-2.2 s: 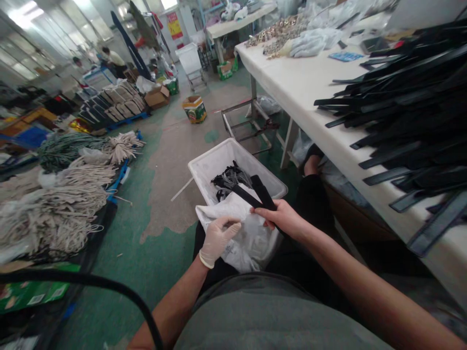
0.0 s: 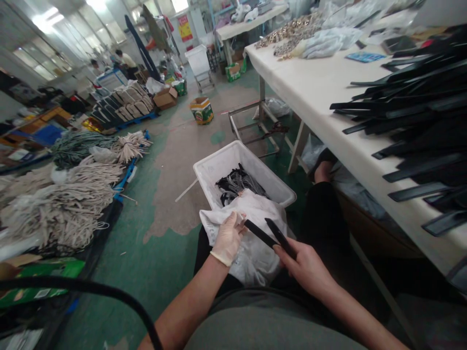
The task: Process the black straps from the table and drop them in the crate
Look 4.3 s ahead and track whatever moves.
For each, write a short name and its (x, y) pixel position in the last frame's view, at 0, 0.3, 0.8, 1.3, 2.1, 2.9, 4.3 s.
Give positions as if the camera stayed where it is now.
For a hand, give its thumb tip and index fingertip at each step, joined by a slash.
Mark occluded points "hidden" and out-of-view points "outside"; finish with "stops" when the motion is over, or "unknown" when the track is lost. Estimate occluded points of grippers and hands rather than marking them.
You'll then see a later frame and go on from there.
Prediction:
bundle of black straps: (281, 239) (278, 239) (274, 221) (285, 216) (299, 259) (286, 250) (271, 227)
black strap: (260, 233) (260, 234) (260, 228) (268, 240) (262, 247) (260, 233) (256, 225)
clear plastic sleeve: (242, 221) (244, 223) (249, 223) (246, 225) (232, 216) (238, 212) (242, 210)
left hand: (235, 213)/(238, 215) (241, 215)/(243, 217) (250, 222)/(249, 222) (245, 218)/(246, 220) (233, 212)/(234, 215) (246, 215)/(247, 219) (249, 216)/(251, 219)
right hand: (273, 245)/(278, 255) (273, 245)/(277, 254) (265, 231)/(270, 242) (273, 229)/(273, 234) (291, 266)/(290, 272) (279, 256)/(285, 269) (271, 238)/(273, 246)

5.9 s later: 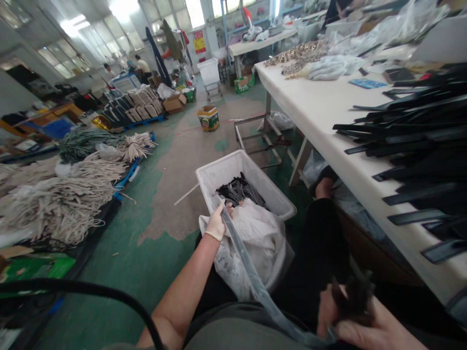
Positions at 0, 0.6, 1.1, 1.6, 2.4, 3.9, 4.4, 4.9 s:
bundle of black straps: (354, 301) (293, 214) (301, 229) (375, 251) (318, 242) hidden hidden hidden
black strap: (259, 290) (262, 278) (279, 261) (262, 266) (256, 180) hidden hidden hidden
clear plastic sleeve: (252, 274) (266, 282) (276, 276) (262, 266) (256, 180) hidden hidden hidden
left hand: (224, 204)/(227, 201) (261, 253)/(269, 254) unknown
right hand: (337, 328)/(327, 332) (278, 227)/(272, 227) (285, 239)/(282, 238) (342, 245)/(349, 258) (309, 245)/(308, 241) unknown

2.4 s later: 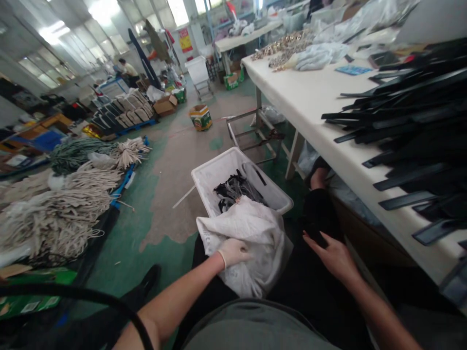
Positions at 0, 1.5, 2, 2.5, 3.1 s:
bundle of black straps: (314, 231) hidden hidden hidden (278, 240)
left hand: (254, 255)/(246, 253) (239, 244)/(238, 242) unknown

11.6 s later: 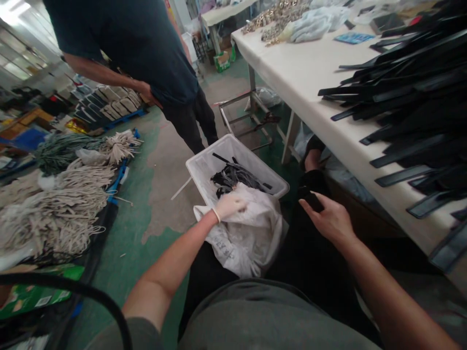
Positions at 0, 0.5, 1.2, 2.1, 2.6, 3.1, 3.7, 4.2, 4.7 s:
bundle of black straps: (311, 199) (324, 223) (256, 218) hidden hidden (262, 213) (270, 231) (258, 226) (255, 216)
black strap: hidden hidden hidden hidden hidden hidden (248, 237) (247, 228) (238, 220)
clear plastic sleeve: hidden hidden (212, 224) (218, 240) (177, 207) (124, 167) (233, 226) (240, 227) (213, 207)
left hand: (244, 198)/(236, 206) (246, 237)/(240, 241) (216, 226)/(219, 227) (234, 240)/(241, 232) unknown
right hand: (300, 200)/(300, 192) (307, 228)/(304, 226) (241, 224)/(231, 226) unknown

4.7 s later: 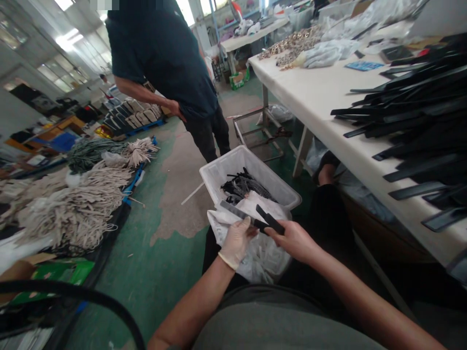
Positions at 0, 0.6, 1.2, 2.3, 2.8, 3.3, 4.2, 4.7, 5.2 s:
bundle of black straps: (271, 221) (271, 234) (288, 207) (271, 242) (276, 240) (283, 238) (286, 252) (289, 242) (327, 266)
black strap: (255, 223) (244, 222) (217, 218) (256, 244) (263, 239) (270, 233) (272, 247) (268, 243) (257, 262)
clear plastic sleeve: (233, 209) (213, 212) (184, 190) (242, 220) (219, 185) (254, 216) (255, 221) (248, 224) (252, 241)
left hand: (249, 216)/(250, 221) (226, 209)/(230, 212) (199, 206)/(204, 206) (247, 221)/(256, 227) (230, 180)/(239, 177) (266, 218)/(274, 228) (269, 233)/(281, 245) (261, 232)/(278, 254) (242, 205)/(247, 205)
right hand: (268, 229)/(272, 238) (266, 242)/(268, 238) (275, 214)/(268, 210) (273, 249)/(275, 257) unknown

